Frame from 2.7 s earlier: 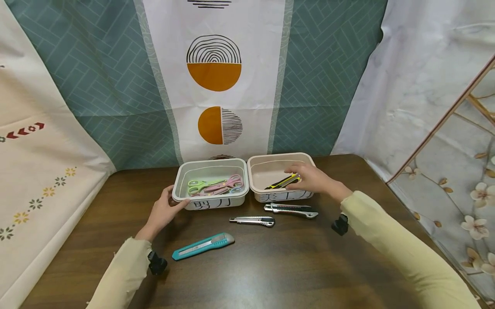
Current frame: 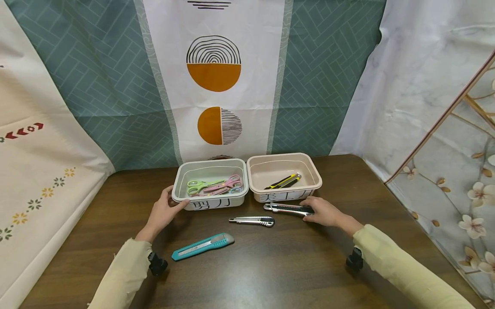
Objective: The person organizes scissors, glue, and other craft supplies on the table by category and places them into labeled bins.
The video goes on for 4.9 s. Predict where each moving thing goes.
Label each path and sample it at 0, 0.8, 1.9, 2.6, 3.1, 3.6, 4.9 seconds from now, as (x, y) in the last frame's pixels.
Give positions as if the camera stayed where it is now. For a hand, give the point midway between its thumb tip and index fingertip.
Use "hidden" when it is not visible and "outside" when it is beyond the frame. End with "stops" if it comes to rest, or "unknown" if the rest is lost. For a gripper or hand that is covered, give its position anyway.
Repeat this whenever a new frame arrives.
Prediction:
large black and silver utility knife: (290, 209) (291, 209) (290, 208) (289, 198) (290, 184) (290, 178) (294, 176)
right hand: (300, 213) (302, 215) (302, 213) (301, 203) (300, 189) (301, 181) (300, 172)

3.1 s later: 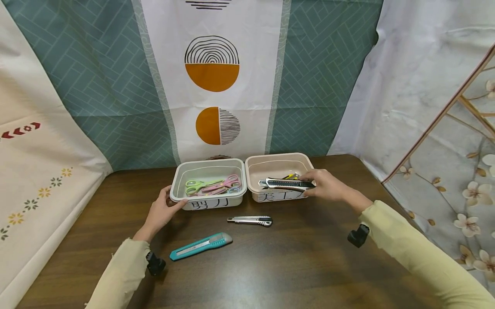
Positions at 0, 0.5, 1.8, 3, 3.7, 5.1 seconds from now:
large black and silver utility knife: (288, 184) (288, 177) (292, 176) (288, 172) (284, 176) (283, 176)
right hand: (298, 188) (299, 181) (298, 172) (292, 169) (291, 174) (287, 168)

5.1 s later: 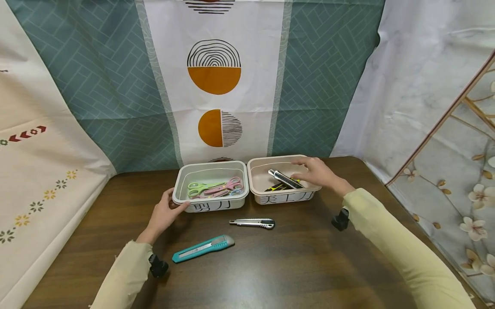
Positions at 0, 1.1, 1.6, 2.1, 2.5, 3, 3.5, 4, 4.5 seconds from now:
small silver utility knife: (253, 223) (253, 223) (253, 223) (253, 223) (253, 223) (253, 225) (259, 229) (263, 220) (267, 210)
right hand: (289, 171) (268, 203) (261, 220) (259, 224) (260, 228) (262, 229) (268, 233) (272, 224) (277, 213)

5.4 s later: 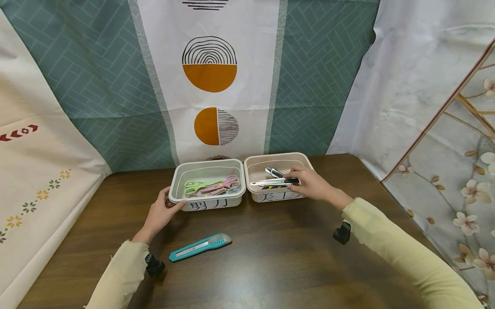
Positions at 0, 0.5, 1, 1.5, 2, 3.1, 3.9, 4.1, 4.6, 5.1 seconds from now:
small silver utility knife: (275, 182) (283, 170) (284, 171) (286, 175) (285, 176) hidden hidden hidden hidden hidden
right hand: (283, 183) (291, 173) (291, 172) (290, 172) (289, 174) (282, 174) (258, 193) (243, 206) (213, 232) (203, 245)

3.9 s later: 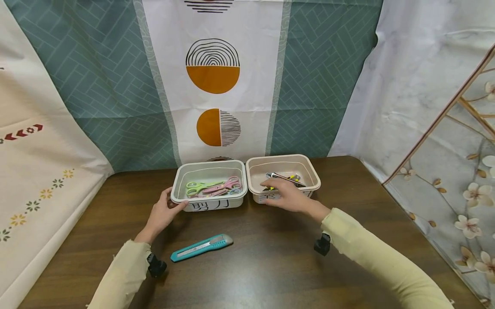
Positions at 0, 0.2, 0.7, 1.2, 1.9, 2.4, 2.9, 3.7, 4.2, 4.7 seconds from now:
teal utility knife: (202, 248) (202, 248) (202, 248) (202, 248) (205, 247) (217, 242) (238, 223) (259, 202) (267, 190) (273, 181)
right hand: (259, 194) (245, 207) (214, 232) (204, 245) (217, 246) (230, 239) (249, 222) (269, 203) (278, 192) (283, 182)

